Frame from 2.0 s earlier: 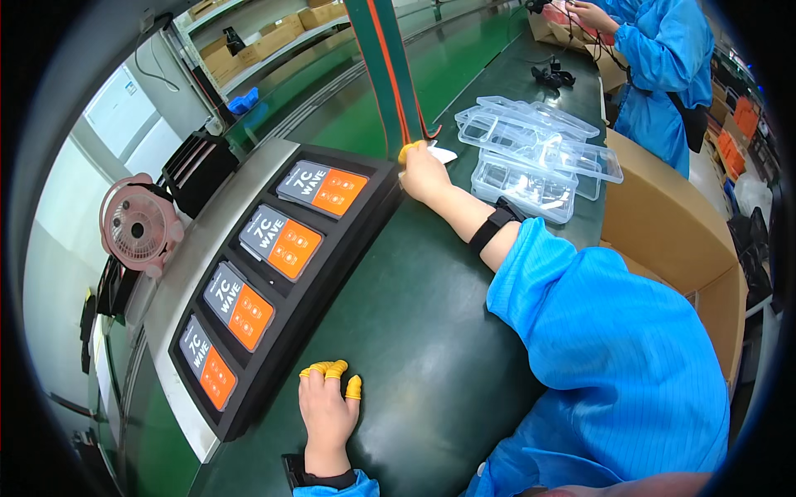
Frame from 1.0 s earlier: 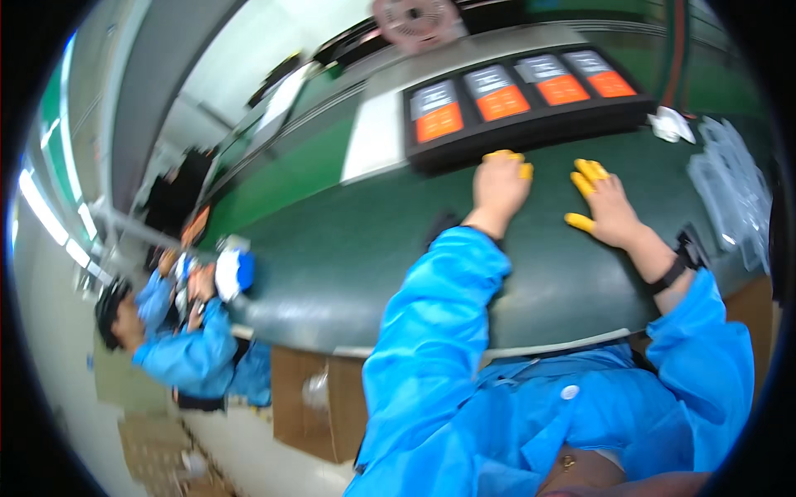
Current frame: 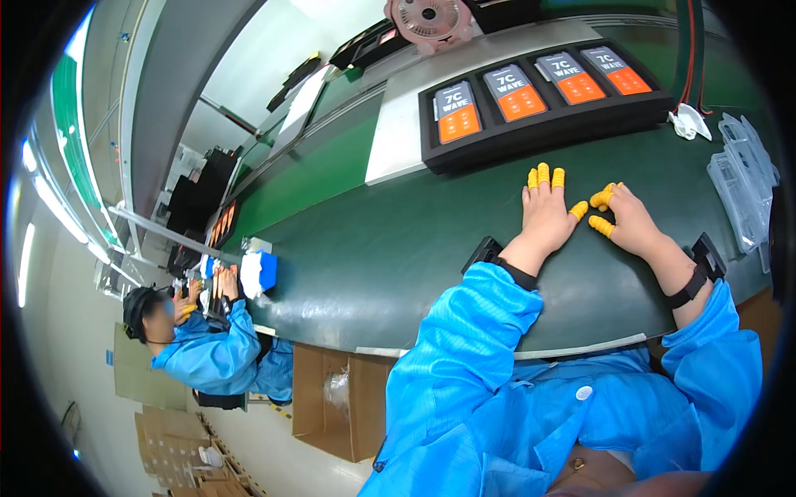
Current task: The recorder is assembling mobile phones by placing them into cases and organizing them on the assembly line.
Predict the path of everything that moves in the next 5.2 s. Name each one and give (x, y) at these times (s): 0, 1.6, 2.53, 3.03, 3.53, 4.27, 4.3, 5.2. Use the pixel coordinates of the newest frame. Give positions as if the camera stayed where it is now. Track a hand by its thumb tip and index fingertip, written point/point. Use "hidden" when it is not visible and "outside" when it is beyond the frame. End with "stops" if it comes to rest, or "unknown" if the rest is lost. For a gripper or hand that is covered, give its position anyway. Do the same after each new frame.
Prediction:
left hand: (577, 204)/(555, 170) (563, 212)/(561, 199) unknown
right hand: (596, 220)/(598, 205) (580, 235)/(593, 228) (581, 237)/(593, 228) (581, 237)/(593, 229) (586, 239)/(597, 227) (596, 234)/(608, 226) stops

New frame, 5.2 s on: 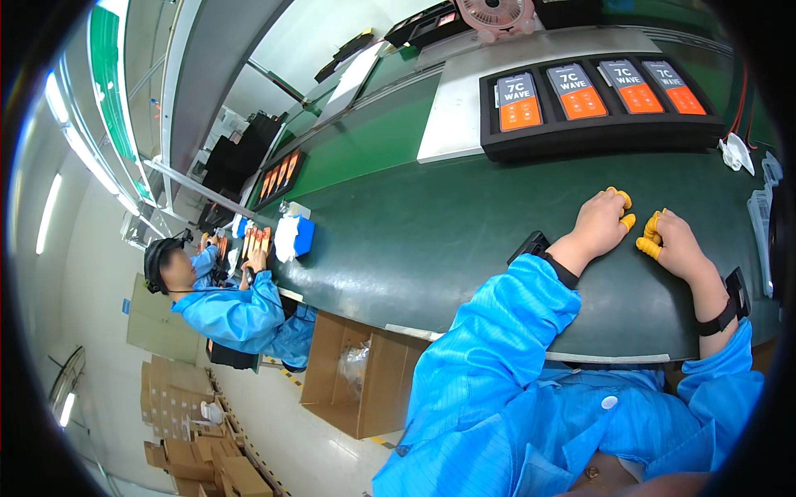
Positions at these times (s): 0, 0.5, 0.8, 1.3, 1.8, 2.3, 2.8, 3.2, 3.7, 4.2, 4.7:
left hand: (627, 220)/(624, 207) (627, 215)/(620, 204) (619, 217)/(616, 204) (609, 215)/(608, 202) (612, 219)/(609, 206) (609, 215)/(608, 205) (605, 217)/(607, 205) (606, 215)/(607, 205) (607, 218)/(606, 206) (625, 217)/(620, 205) (624, 219)/(618, 207)
right hand: (642, 245)/(654, 239) (637, 243)/(650, 238) (627, 247)/(640, 240) (624, 246)/(636, 240) (624, 246)/(635, 240) (623, 244)/(631, 238) (620, 244)/(631, 241) (620, 243)/(632, 240) (617, 247)/(631, 241) (638, 243)/(651, 241) (640, 248)/(650, 243)

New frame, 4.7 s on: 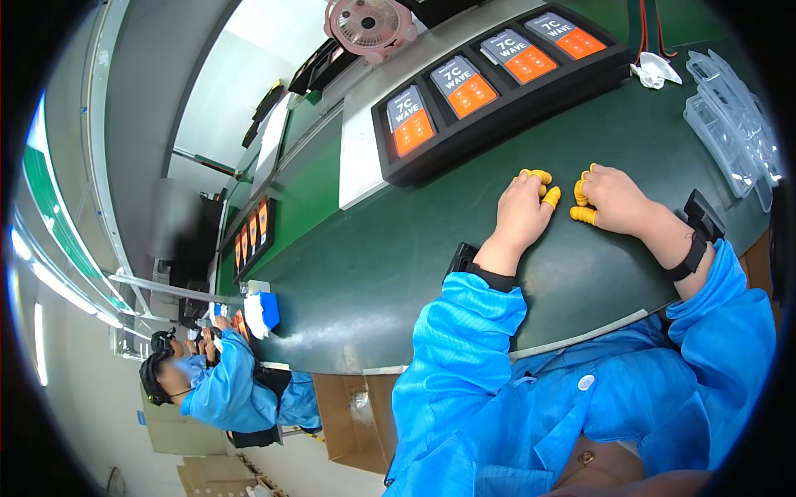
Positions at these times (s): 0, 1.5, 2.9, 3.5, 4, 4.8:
black foam tray: (254, 237) (254, 237) (254, 237) (254, 237) (271, 214) (290, 230)
orange smartphone: (264, 219) (264, 219) (264, 219) (264, 219) (275, 204) (297, 218)
orange smartphone: (254, 231) (254, 231) (254, 231) (254, 231) (271, 210) (290, 217)
orange smartphone: (245, 242) (245, 242) (245, 242) (245, 242) (264, 219) (277, 223)
left hand: (553, 192)/(544, 181) (552, 192)/(543, 181) (320, 246)/(316, 254) (313, 206)/(289, 212) (307, 214)/(297, 219) (357, 268)/(346, 263)
right hand: (579, 214)/(589, 204) (579, 217)/(589, 204) (594, 195)/(613, 201) (611, 198)/(633, 211) (610, 195)/(634, 212) (569, 197)/(590, 202)

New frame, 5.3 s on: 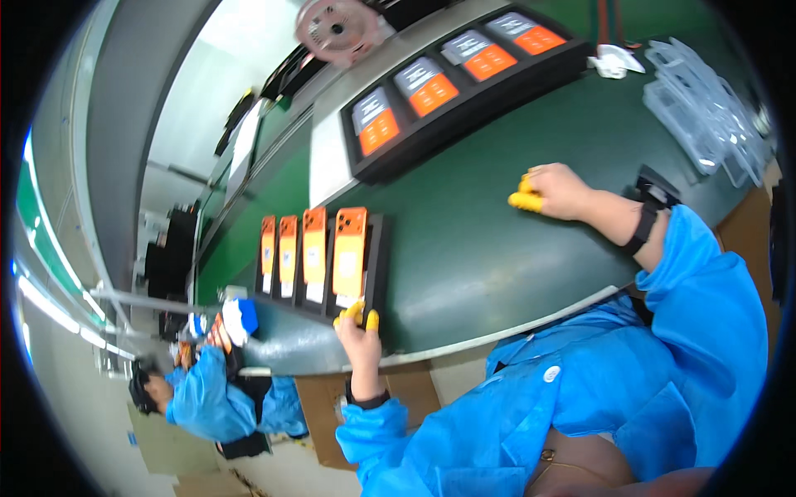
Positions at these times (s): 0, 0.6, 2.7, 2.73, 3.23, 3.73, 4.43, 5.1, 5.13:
black foam tray: (320, 266) (389, 270) stops
orange smartphone: (350, 253) (452, 233) (431, 238) (432, 237) (544, 199) (564, 239) (558, 231) (536, 237) (537, 237)
orange smartphone: (315, 248) (381, 250) (369, 248) stops
orange smartphone: (289, 251) (333, 272) stops
clear phone case: hidden (686, 108) (561, 234) (562, 235) (606, 196) (561, 243) (549, 234) (533, 237) (534, 237)
white paper label: (346, 302) hidden (467, 266) stops
white paper label: (315, 292) (372, 306) (389, 301) stops
left hand: (373, 315)/(360, 304) (449, 290)/(434, 282) (424, 250)/(423, 248) (428, 251)/(432, 249) (523, 259)/(503, 226) (539, 280)/(514, 230) (564, 309)/(496, 229) (515, 258)/(492, 235) (515, 258)/(493, 234)
right hand: (513, 202)/(529, 197) (664, 105)/(672, 85) (590, 254)/(586, 228) (590, 256)/(587, 230) (551, 195)/(532, 182) (580, 261)/(561, 210) (553, 255)/(555, 174) (539, 247)/(553, 202) (541, 246)/(556, 201)

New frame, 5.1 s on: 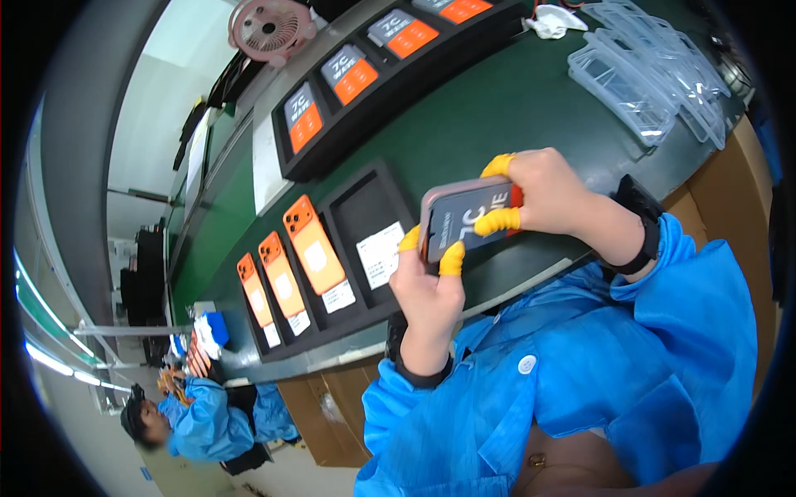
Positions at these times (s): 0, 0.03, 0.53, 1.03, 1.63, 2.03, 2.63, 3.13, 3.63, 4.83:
orange smartphone: (475, 217) (476, 217) (481, 223) (499, 191) (518, 167) (450, 200) (378, 239) stops
orange smartphone: (313, 245) (313, 245) (313, 245) (313, 245) (313, 245) (313, 245) (313, 245) (313, 240) (320, 236) (504, 213)
clear phone case: (475, 217) (476, 217) (479, 224) (498, 192) (518, 168) (451, 199) (378, 239) stops
clear phone case: hidden hidden hidden hidden hidden hidden (636, 77) (521, 206) (526, 217) (505, 215)
white paper label: (382, 255) (382, 255) (382, 255) (382, 255) (370, 211) (378, 197) stops
left hand: (456, 242)/(429, 219) (457, 242)/(430, 218) (458, 246)/(436, 231) (511, 261)/(502, 259) (390, 243)/(376, 218) (443, 252)/(431, 237) (338, 271)/(314, 255) (321, 268)/(304, 271) (316, 271)/(317, 249) (496, 269)/(437, 218)
right hand: (482, 228)/(495, 176) (484, 227)/(499, 176) (491, 239)/(502, 190) (502, 217)/(489, 179) (520, 161)/(513, 153) (481, 205)/(466, 184) (634, 74)/(638, 62) (543, 242)/(539, 226) (524, 240)/(513, 202) (532, 245)/(500, 165)

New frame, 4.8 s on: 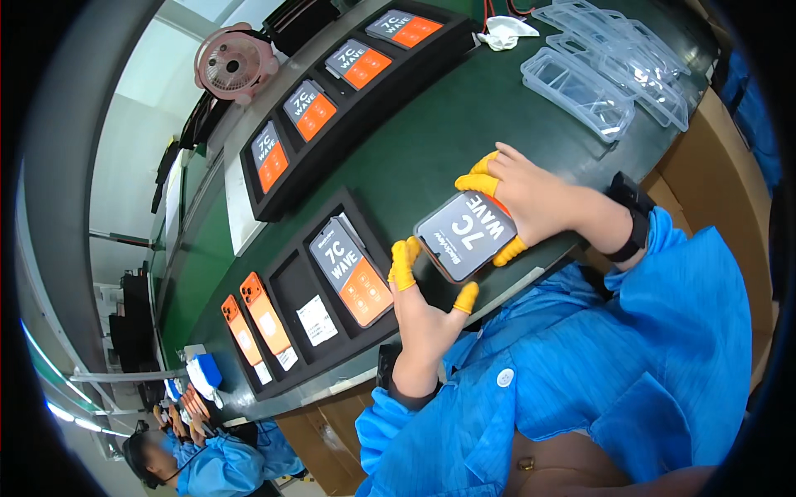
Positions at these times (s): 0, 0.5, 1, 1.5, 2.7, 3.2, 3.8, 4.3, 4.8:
orange smartphone: (473, 231) (461, 240) (475, 235) (494, 221) (465, 233) (289, 308) (307, 308) stops
clear phone case: (473, 234) (461, 240) (476, 235) (495, 221) (465, 233) (289, 308) (307, 308) stops
clear phone case: hidden hidden hidden hidden (576, 96) (579, 89) (471, 237) (469, 241) (471, 231)
left hand: (470, 287)/(406, 244) (455, 275)/(428, 261) (462, 273)/(437, 255) (492, 305)/(459, 258) (466, 310)/(454, 277) (277, 326)/(288, 319) (288, 318)/(280, 317) (268, 330)/(259, 336) (246, 326)/(250, 320)
right hand: (503, 259)/(463, 185) (485, 278)/(464, 187) (480, 265)/(482, 201) (497, 270)/(475, 207) (467, 242)/(458, 217) (582, 109)/(580, 91) (512, 244)/(509, 239) (512, 253)/(511, 245) (508, 250)/(511, 238)

